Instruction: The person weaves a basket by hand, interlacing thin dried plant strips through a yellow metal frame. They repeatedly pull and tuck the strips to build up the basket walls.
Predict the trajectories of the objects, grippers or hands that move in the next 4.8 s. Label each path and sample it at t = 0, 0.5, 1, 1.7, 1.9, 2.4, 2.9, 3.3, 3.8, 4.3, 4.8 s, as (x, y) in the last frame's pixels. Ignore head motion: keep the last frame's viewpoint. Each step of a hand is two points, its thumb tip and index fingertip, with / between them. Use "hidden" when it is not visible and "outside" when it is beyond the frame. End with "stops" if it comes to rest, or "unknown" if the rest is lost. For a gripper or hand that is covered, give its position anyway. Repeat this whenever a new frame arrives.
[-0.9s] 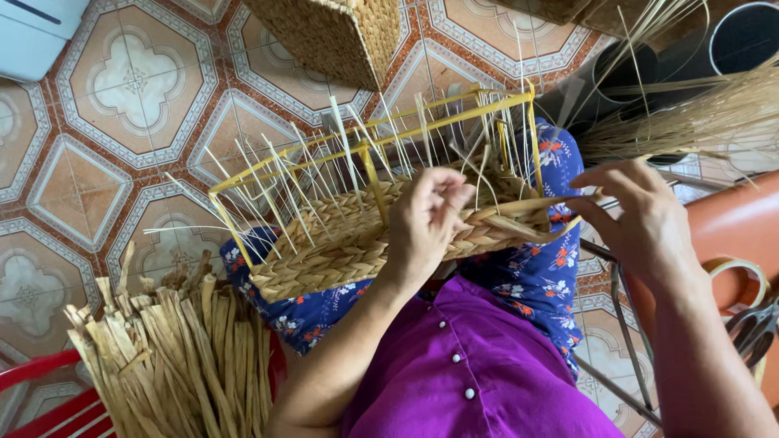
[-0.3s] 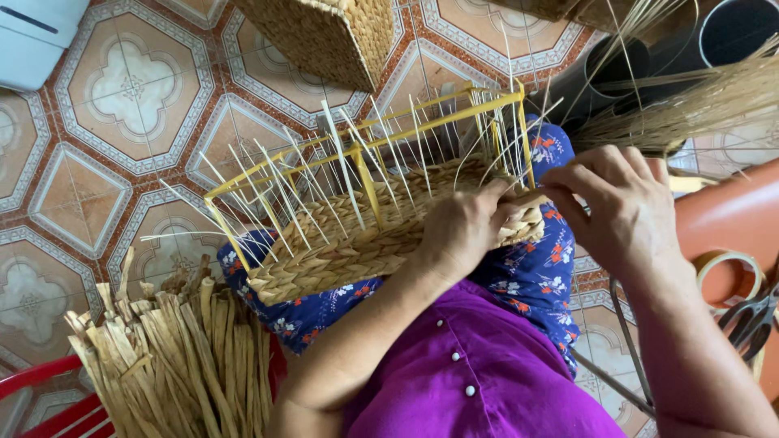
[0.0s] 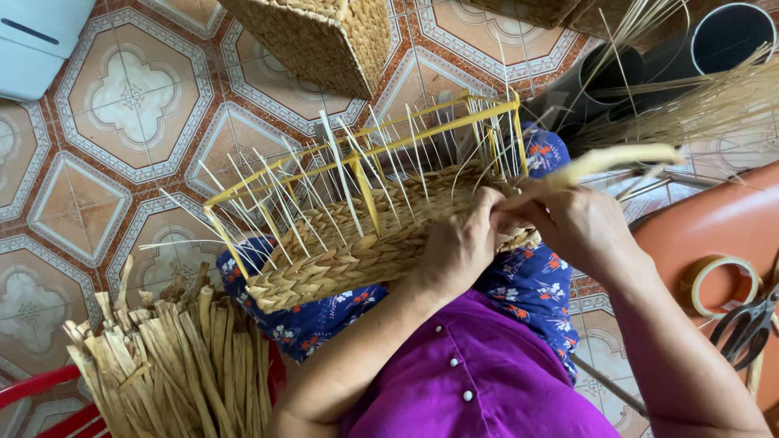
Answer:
partly woven basket with yellow metal frame: (377, 207) (372, 208) (370, 206) (370, 208) (367, 213) (369, 209) (368, 211) (367, 212) (370, 210) (403, 226) (425, 306)
long dried plant weaving strip: (590, 164) (629, 166) (667, 218) (661, 199) (656, 210) (653, 216) (647, 230) (584, 213) (652, 175) (480, 233) (454, 351)
long dried plant weaving strip: hidden hidden (544, 229) (584, 96) (504, 102) (505, 122) (549, 184) (594, 178) (555, 250) (512, 330) (463, 420)
left hand: (498, 209)/(495, 203) (500, 202)/(499, 203) (489, 190)/(490, 181) (519, 225)/(510, 220) (509, 202)/(497, 208) (512, 187)/(513, 190) (503, 208)/(505, 198) (510, 194)/(517, 186) (532, 169)/(529, 169) (385, 268)/(362, 264) (315, 385)/(320, 372)
right hand: (521, 208)/(513, 182) (566, 197)/(550, 196) (555, 204)/(563, 193) (521, 200)/(514, 179) (528, 192)/(520, 178) (533, 160)/(524, 155) (585, 147)/(577, 154) (567, 220)/(558, 204) (548, 171)/(547, 156) (577, 247)/(555, 213) (554, 325)/(536, 259)

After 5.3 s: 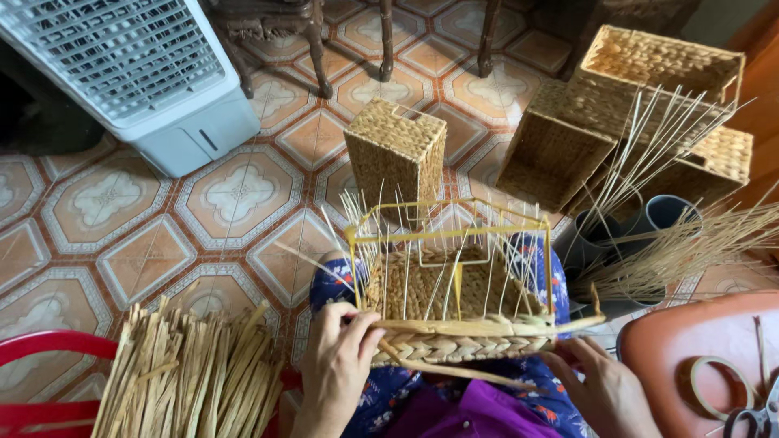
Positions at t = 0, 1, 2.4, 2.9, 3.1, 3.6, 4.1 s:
partly woven basket with yellow metal frame: (453, 292) (468, 271) (473, 274) (467, 279) (470, 276) (445, 282) (429, 226)
long dried plant weaving strip: (475, 327) (488, 277) (439, 319) (461, 322) (457, 325) (458, 327) (451, 248)
long dried plant weaving strip: (456, 370) (422, 356) (440, 342) (469, 358) (468, 357) (460, 363) (455, 292)
left hand: (383, 327)/(373, 311) (387, 307)/(386, 301) (401, 318)/(402, 312) (419, 315)/(423, 310) (410, 296)/(414, 299) (339, 292)/(350, 271) (350, 223)/(353, 200)
right hand: (545, 359)/(555, 345) (440, 330)/(431, 322) (435, 312)/(434, 299) (469, 337)/(472, 306) (482, 336)/(488, 323) (553, 278)/(550, 252) (521, 217)/(511, 199)

